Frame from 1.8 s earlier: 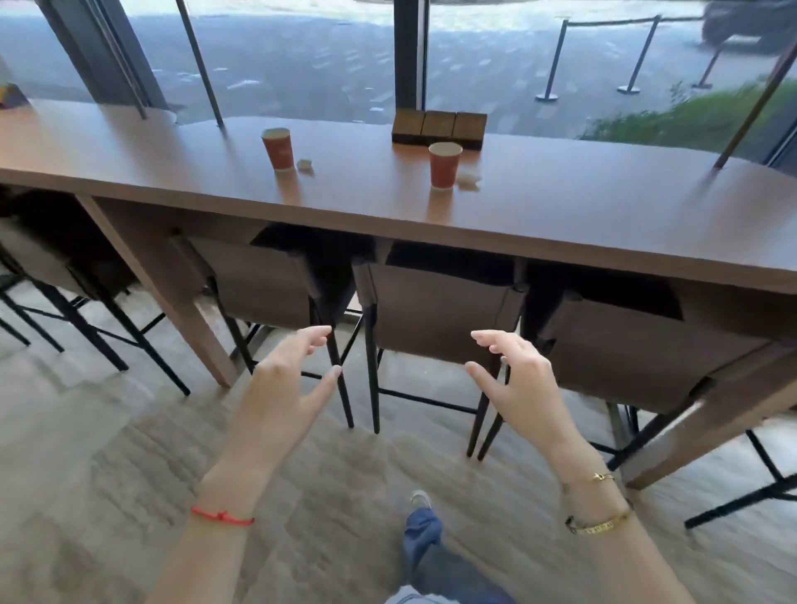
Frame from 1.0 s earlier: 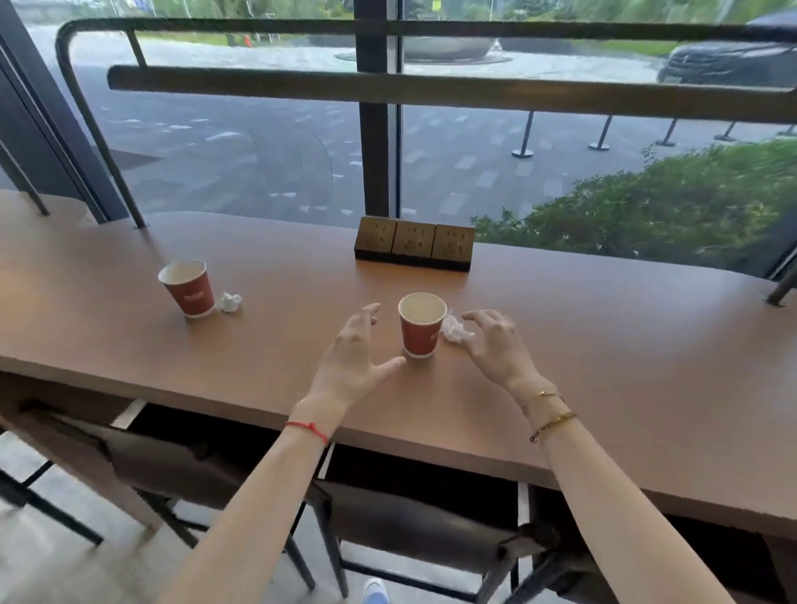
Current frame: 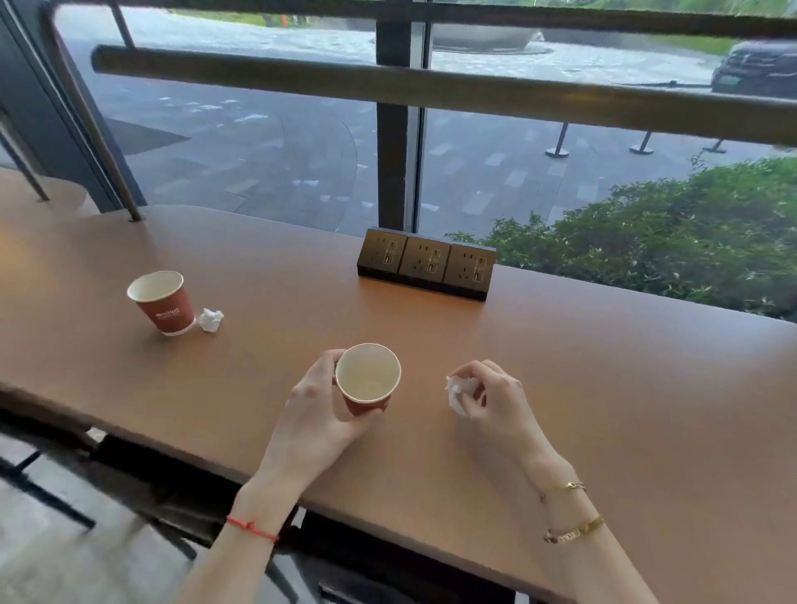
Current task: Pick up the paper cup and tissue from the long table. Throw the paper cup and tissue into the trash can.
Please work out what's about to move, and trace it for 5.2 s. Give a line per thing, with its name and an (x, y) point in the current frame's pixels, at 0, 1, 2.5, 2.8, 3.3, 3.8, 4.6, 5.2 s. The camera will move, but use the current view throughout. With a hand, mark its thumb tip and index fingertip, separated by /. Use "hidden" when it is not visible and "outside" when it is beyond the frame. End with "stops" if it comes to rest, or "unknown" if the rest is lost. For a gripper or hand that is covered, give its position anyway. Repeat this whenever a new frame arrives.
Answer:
crumpled white tissue: (461, 394) outside hidden hidden hidden hidden hidden hidden
right hand: (460, 390)/(451, 389) outside unknown

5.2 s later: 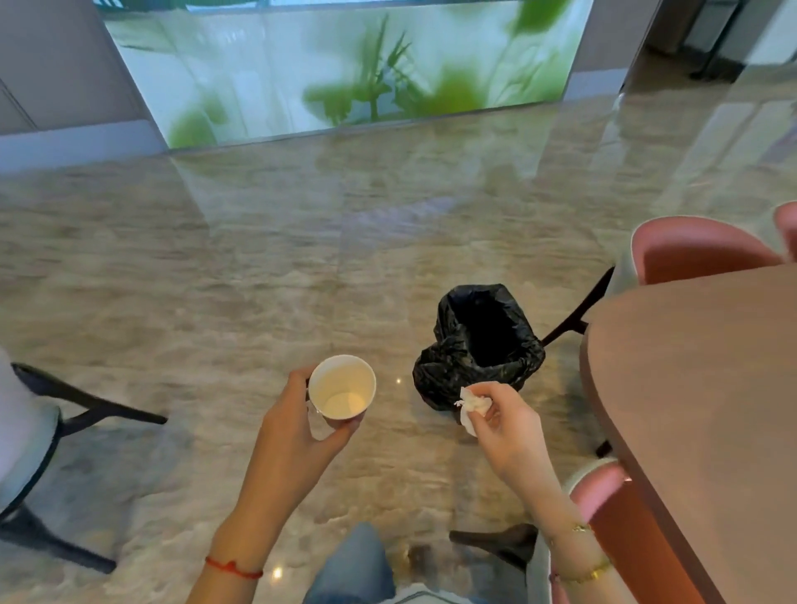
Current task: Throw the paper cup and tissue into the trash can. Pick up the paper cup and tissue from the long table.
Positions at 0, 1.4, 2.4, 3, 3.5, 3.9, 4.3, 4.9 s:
red paper cup: (342, 389) (472, 328) (474, 350) (474, 350) (474, 350) hidden hidden hidden
crumpled white tissue: (473, 410) (511, 294) hidden hidden hidden hidden hidden hidden
left hand: (366, 421)/(332, 376) (495, 275)/(488, 262) (472, 213)/(475, 208) (472, 208)/(476, 201) (480, 240)/(495, 233) (483, 318)/(510, 320) (507, 533)/(546, 568) unknown
right hand: (473, 413)/(468, 395) (514, 292)/(511, 290) (539, 236)/(549, 229) (542, 236)/(554, 227) (523, 307)/(552, 308) (440, 440)/(471, 452) outside unknown

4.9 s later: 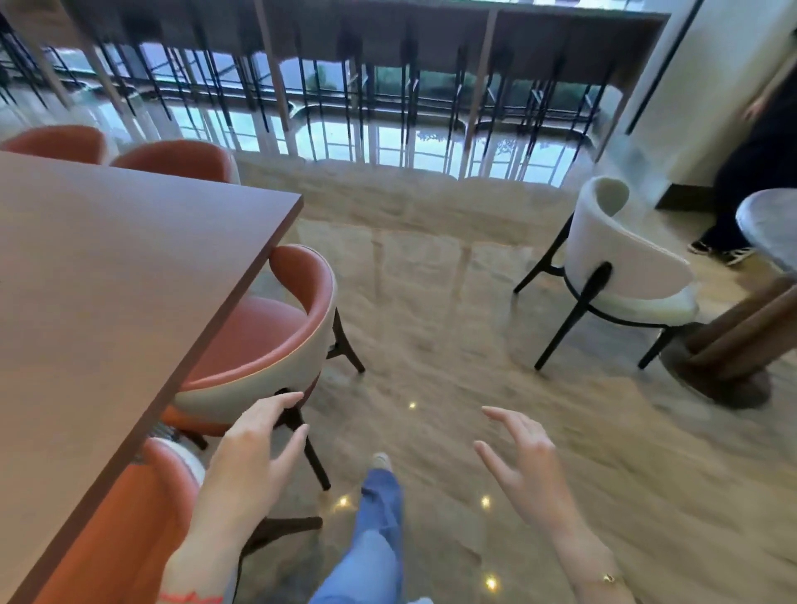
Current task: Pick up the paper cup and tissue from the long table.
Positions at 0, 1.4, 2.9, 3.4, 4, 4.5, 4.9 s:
left hand: (306, 434)/(304, 398) (368, 94)/(366, 85) (354, 7)/(352, 2) outside outside outside outside
right hand: (476, 449)/(482, 416) (426, 97)/(428, 90) (385, 12)/(387, 10) outside outside outside outside

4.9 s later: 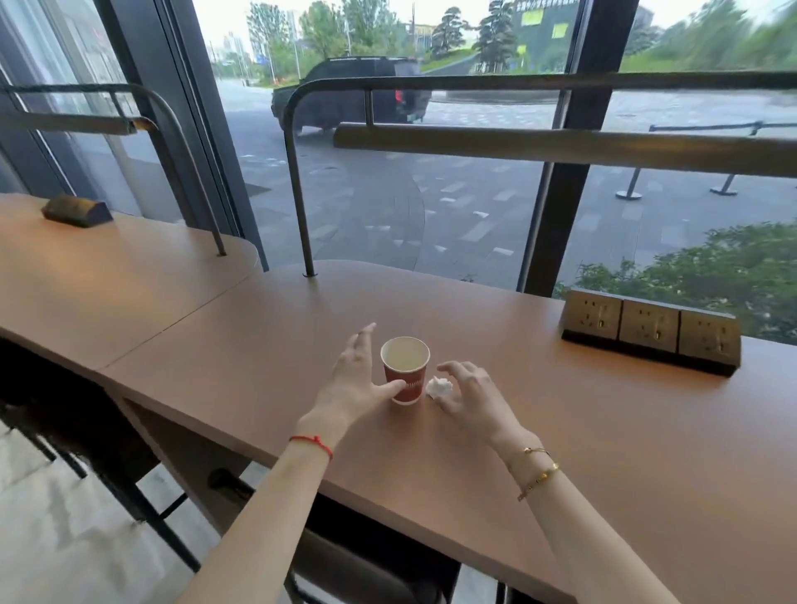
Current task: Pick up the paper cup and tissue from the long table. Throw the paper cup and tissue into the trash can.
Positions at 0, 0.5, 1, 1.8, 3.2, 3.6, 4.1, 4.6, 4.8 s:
red paper cup: (405, 369) (406, 366) (375, 367) outside hidden hidden hidden hidden hidden
crumpled white tissue: (438, 389) (436, 399) (440, 393) outside hidden hidden hidden hidden hidden
left hand: (405, 384)/(373, 322) (416, 380)/(389, 323) (386, 388)/(362, 338) outside unknown
right hand: (434, 393)/(439, 370) (430, 394)/(433, 395) (437, 392)/(444, 395) outside unknown

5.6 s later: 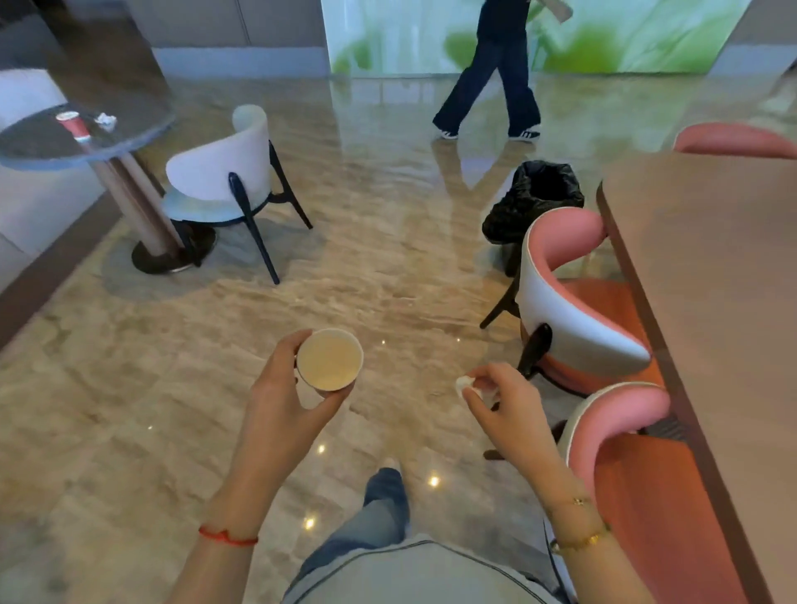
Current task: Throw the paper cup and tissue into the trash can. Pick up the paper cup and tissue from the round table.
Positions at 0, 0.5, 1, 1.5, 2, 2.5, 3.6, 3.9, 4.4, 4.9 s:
red paper cup: (329, 361) (391, 169) (447, 91) (492, 68) (544, 74) (555, 118) hidden hidden hidden hidden
crumpled white tissue: (466, 386) (467, 214) (503, 129) (532, 106) (565, 94) (565, 130) hidden hidden hidden hidden
left hand: (354, 389)/(315, 334) (404, 187)/(390, 153) (453, 105)/(445, 80) (494, 80)/(493, 59) (544, 81)/(547, 69) (552, 117)/(558, 109) (497, 66)/(495, 60) (448, 65)/(442, 60) (346, 82)/(334, 75) (269, 95)/(253, 93)
right hand: (464, 391)/(465, 380) (464, 214)/(468, 212) (503, 131)/(505, 129) (530, 108)/(533, 105) (565, 92)/(566, 95) (574, 125)/(580, 129) (546, 73)/(548, 70) (495, 67)/(493, 64) (381, 77)/(375, 73) (292, 87)/(283, 83)

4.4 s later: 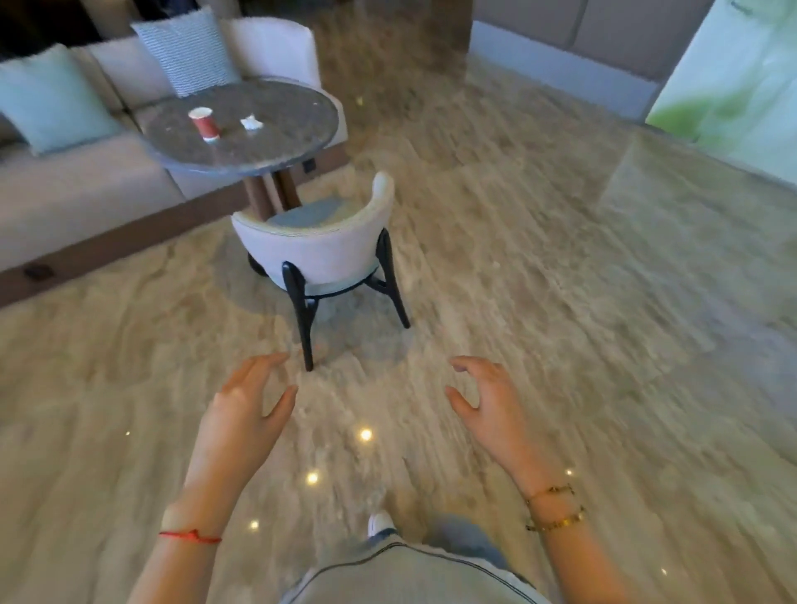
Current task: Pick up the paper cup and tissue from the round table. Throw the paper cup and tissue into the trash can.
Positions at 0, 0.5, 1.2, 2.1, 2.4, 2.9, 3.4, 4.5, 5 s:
red paper cup: (204, 123) (204, 123) (204, 123) (204, 123) (204, 123) (208, 122) (195, 107) (202, 174) (270, 288)
crumpled white tissue: (252, 123) (252, 123) (252, 123) (252, 123) (252, 123) (245, 127) (235, 116) (171, 236) (202, 377)
left hand: (292, 394)/(289, 359) (156, 316)/(139, 296) (65, 174)/(48, 160) (149, 83)/(145, 65) (186, 95)/(183, 80) (198, 107)/(200, 96) (181, 95)/(186, 79) (165, 164)/(194, 141) (222, 278)/(268, 256)
right hand: (445, 389)/(448, 363) (286, 281)/(283, 263) (179, 158)/(177, 149) (209, 97)/(216, 89) (228, 100)/(235, 93) (240, 117)/(244, 116) (230, 107)/(230, 106) (157, 224)/(156, 223) (181, 369)/(177, 369)

